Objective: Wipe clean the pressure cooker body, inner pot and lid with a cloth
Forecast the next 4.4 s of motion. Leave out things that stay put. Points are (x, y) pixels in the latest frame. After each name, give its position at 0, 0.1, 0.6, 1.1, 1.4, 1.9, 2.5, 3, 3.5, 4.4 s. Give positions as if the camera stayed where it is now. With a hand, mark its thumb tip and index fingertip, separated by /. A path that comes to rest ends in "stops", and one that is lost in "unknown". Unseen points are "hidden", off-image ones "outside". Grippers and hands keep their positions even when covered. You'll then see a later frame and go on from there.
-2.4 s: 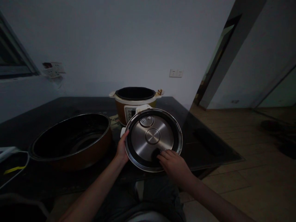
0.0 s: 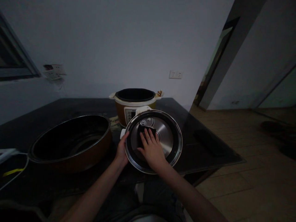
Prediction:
black and grey cloth: (146, 133) (148, 133) (156, 130) (149, 134) (158, 135) (144, 143) (164, 133) (164, 132) (154, 154) (157, 133)
right hand: (137, 149)/(140, 134) (139, 147)/(143, 132) (145, 142)/(152, 129) (142, 146)/(142, 134) (151, 146)/(154, 133) (135, 163)/(138, 147) (152, 143)/(160, 132) (151, 139)/(158, 128) (143, 169)/(146, 158) (164, 130)/(162, 129)

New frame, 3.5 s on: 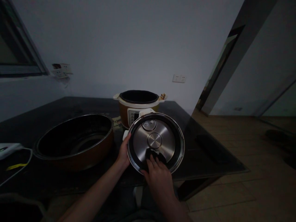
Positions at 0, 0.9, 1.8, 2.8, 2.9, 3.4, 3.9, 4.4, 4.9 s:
black and grey cloth: (155, 157) (160, 136) (150, 120) (137, 123) (137, 123) (136, 147) (140, 159) (145, 159) (162, 162)
right hand: (144, 172)/(147, 160) (167, 133)/(165, 132) (149, 124)/(148, 118) (139, 134)/(133, 131) (140, 132)/(134, 128) (136, 160)/(132, 165) (144, 169)/(139, 173) (139, 175)/(134, 168) (162, 181)/(158, 177)

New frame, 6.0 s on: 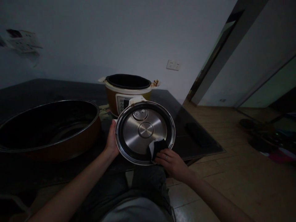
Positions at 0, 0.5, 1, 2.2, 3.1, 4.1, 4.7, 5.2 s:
pressure cooker lid: (145, 132) (145, 132) (145, 133) (145, 134) (146, 136) (148, 137) stops
black and grey cloth: (158, 149) (165, 131) (154, 151) (140, 108) (162, 135) (132, 100) (119, 116) (118, 124)
right hand: (160, 163)/(153, 160) (172, 139)/(167, 140) (156, 168)/(147, 161) (151, 110)/(148, 112) (172, 136)/(164, 135) (135, 111)/(125, 103) (126, 129)/(110, 120) (123, 136)/(110, 130)

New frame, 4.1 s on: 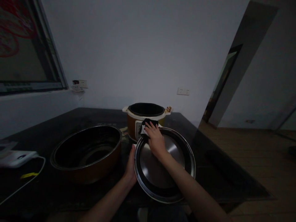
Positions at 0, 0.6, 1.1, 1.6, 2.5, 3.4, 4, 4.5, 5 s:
pressure cooker lid: (165, 164) (165, 164) (166, 166) (167, 166) (166, 167) (161, 159) (161, 158) (163, 155) (163, 165)
black and grey cloth: (149, 126) (138, 140) (137, 149) (138, 164) (199, 200) (189, 188) (182, 179) (184, 180) hidden
left hand: (137, 145)/(146, 143) (134, 147)/(145, 144) (135, 150)/(141, 144) (136, 149)/(142, 148) (145, 155)/(147, 155) (144, 155)/(140, 145) (138, 172)/(136, 148) (141, 165)/(137, 146) (114, 168)/(122, 153)
right hand: (152, 136)/(143, 129) (143, 154)/(130, 144) (140, 161)/(130, 154) (141, 181)/(131, 171) (209, 211)/(200, 196) (183, 165)/(180, 159) (182, 162)/(180, 157) (184, 164)/(183, 161) (191, 176)/(187, 172)

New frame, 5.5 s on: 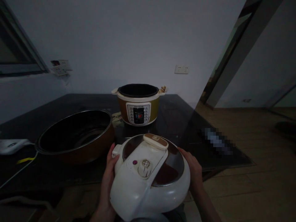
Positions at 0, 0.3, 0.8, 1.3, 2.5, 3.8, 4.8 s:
pressure cooker lid: (150, 174) (149, 167) (149, 158) (154, 156) (150, 159) (151, 155) (152, 155)
black and grey cloth: hidden hidden hidden hidden (191, 144) (175, 144) (181, 153)
left hand: (119, 154)/(113, 145) (120, 149)/(114, 141) (121, 148)/(118, 140) unknown
right hand: (182, 160)/(178, 150) (180, 158)/(176, 145) (179, 150)/(175, 140) (184, 151)/(178, 140) (194, 140)/(196, 138) (175, 151)/(174, 139) (177, 158)/(178, 146)

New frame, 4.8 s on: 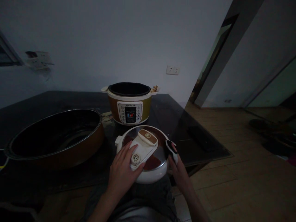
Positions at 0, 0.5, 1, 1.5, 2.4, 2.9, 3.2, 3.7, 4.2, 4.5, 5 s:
black and grey cloth: (172, 150) (160, 128) (152, 127) (165, 147) (150, 125) (145, 121) (155, 125) (168, 159) (158, 127) (168, 138) (164, 153)
right hand: (168, 155)/(169, 144) (160, 130)/(156, 131) (152, 131)/(148, 128) (163, 154)/(162, 141) (150, 127)/(150, 131) (140, 122)/(141, 125) (157, 124)/(156, 130) (166, 164)/(174, 151) (158, 130)/(155, 129) (166, 143)/(166, 134) (159, 162)/(159, 148)

